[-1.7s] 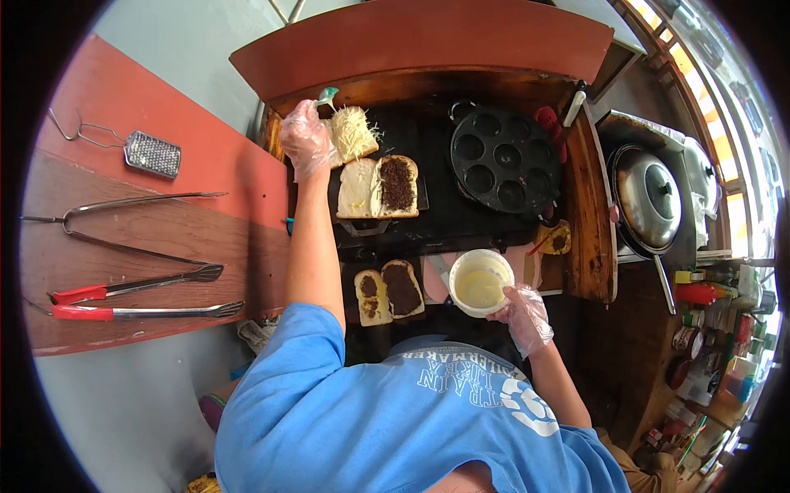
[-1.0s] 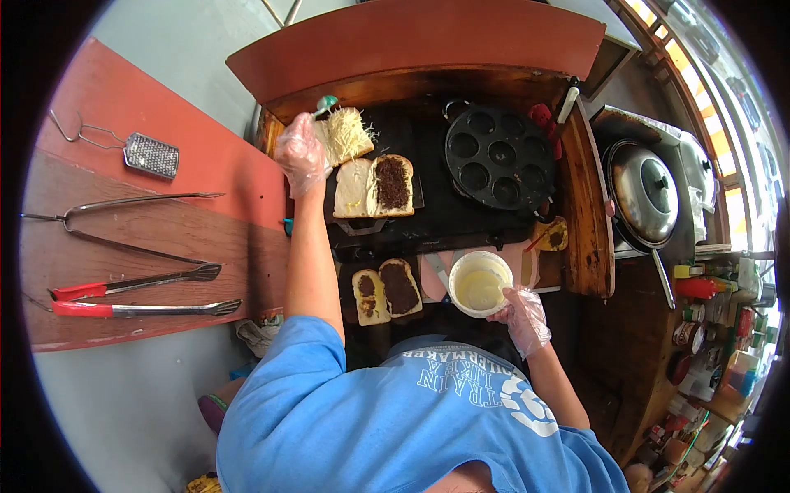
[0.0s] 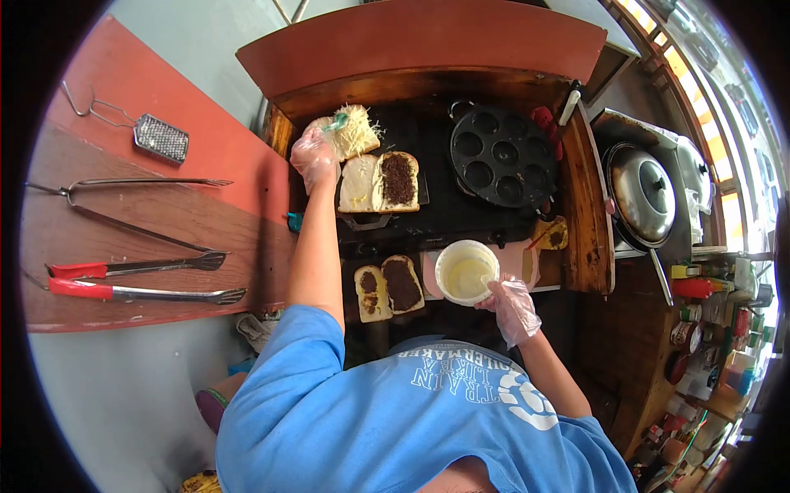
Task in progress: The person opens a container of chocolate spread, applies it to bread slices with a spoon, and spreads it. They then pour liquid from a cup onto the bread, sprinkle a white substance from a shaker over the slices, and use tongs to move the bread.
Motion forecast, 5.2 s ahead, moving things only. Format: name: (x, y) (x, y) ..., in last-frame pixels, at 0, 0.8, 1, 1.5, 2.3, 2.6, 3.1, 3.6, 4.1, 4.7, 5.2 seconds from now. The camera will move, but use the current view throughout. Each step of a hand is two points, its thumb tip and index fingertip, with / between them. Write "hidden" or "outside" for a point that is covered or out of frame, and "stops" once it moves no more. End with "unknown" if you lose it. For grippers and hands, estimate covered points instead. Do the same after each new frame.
white plastic tub: (468, 272) (488, 228) (505, 276) (605, 364) (703, 340) stops
green spoon: (337, 122) (502, 232) (519, 292) (614, 366) (708, 346) (709, 347) (709, 347) (709, 347) (709, 347) hidden hidden
green and white milk can: hidden hidden (692, 314) (692, 314) (692, 314) (695, 314) (691, 308) (707, 314) (721, 345) (531, 143) (344, 105)
left hand: (319, 126)/(319, 127) (488, 237)/(491, 227) (515, 281)/(508, 266) (578, 351)/(585, 338) (683, 357)/(687, 348) (700, 315)/(702, 309) (697, 314)/(700, 304) (711, 323)/(717, 309) (726, 365)/(746, 344) (572, 193)/(552, 119) (361, 119)/(355, 90)
right hand: (492, 275)/(487, 278) (509, 254)/(511, 257) (527, 294)/(519, 302) (601, 383)/(603, 378) (706, 353)/(702, 350) (697, 375)/(689, 371) (623, 411)/(616, 407) (666, 386)/(662, 383) (721, 356)/(744, 345) (616, 264)/(652, 227) (600, 250)/(600, 251)

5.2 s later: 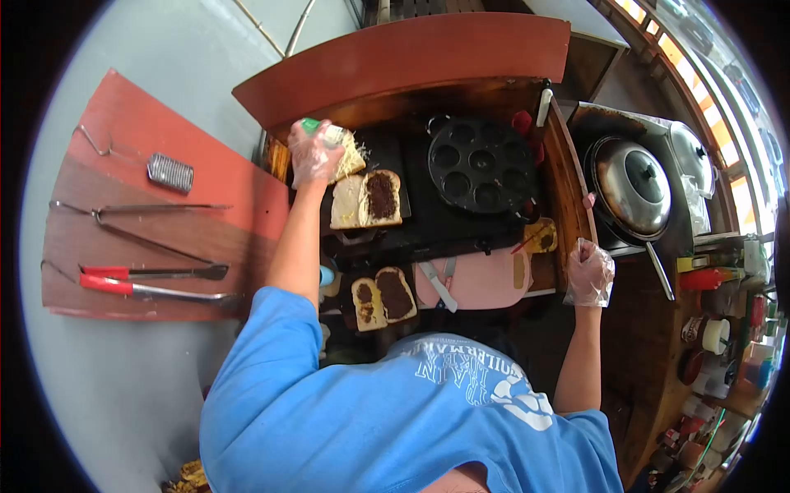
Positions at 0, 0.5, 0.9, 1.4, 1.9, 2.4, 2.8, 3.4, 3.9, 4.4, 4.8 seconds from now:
green and white milk can: (323, 133) (308, 123) (307, 113) (307, 108) (318, 129) (317, 126) (324, 132) (317, 134) (311, 136) (318, 111) (328, 133)
left hand: (338, 144)/(330, 119) (320, 136)/(318, 114) (319, 128)/(320, 104) (318, 124)/(321, 100) (330, 144)/(330, 122) (329, 146)/(330, 123) (336, 149)/(338, 126) unknown

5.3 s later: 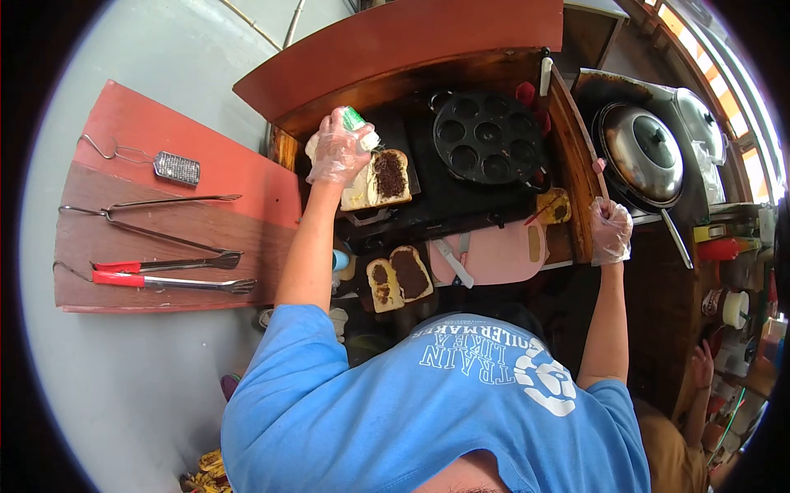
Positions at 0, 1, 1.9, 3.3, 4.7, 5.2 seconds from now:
green and white milk can: (359, 127) (371, 139) (374, 148) (372, 165) (382, 255) (379, 259)
left hand: (365, 150)/(372, 126) (374, 160)/(383, 136) (380, 169)/(384, 144) (382, 184)/(385, 157) (393, 271)/(391, 248) (396, 274)/(389, 251)

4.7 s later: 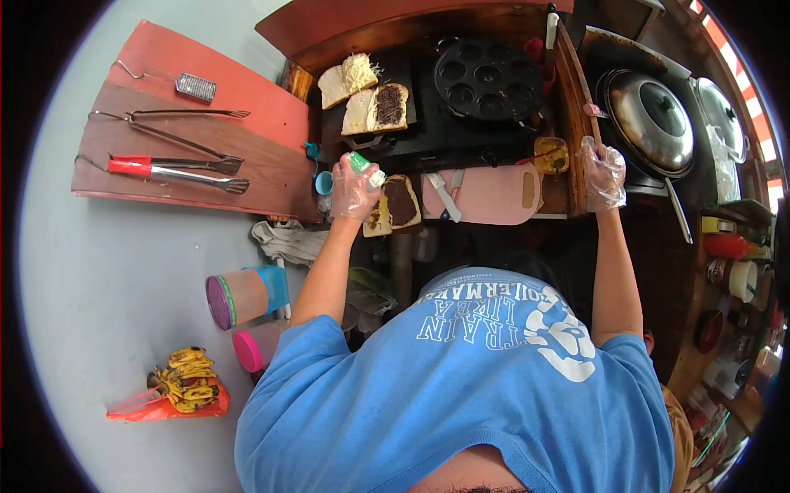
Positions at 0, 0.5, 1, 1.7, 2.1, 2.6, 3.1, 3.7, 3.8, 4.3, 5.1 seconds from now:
green and white milk can: (367, 169) (363, 173) (364, 183) (369, 192) (369, 193) (379, 200) (381, 194) (356, 179) (360, 188) (329, 191) (350, 215)
left hand: (376, 186)/(376, 163) (378, 189)/(374, 166) (379, 199)/(376, 174) (385, 207)/(380, 184) (386, 209)/(381, 185) (393, 219)/(390, 194) (397, 210)/(392, 186) (372, 193)/(367, 169) (373, 202)/(369, 179) (338, 207)/(338, 181) (350, 210)/(336, 208)

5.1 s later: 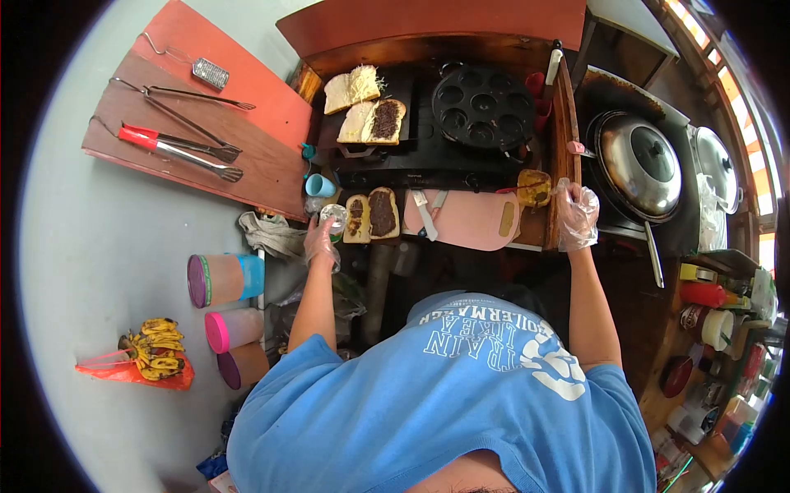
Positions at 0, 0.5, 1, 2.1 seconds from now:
green and white milk can: (332, 219) (476, 213) (484, 206) (484, 206)
red-handled tongs: (180, 150) (180, 150) (180, 150) (278, 156)
left hand: (332, 214)/(321, 210) (473, 207)/(475, 206) (381, 173)/(378, 155) (243, 166)/(244, 165)

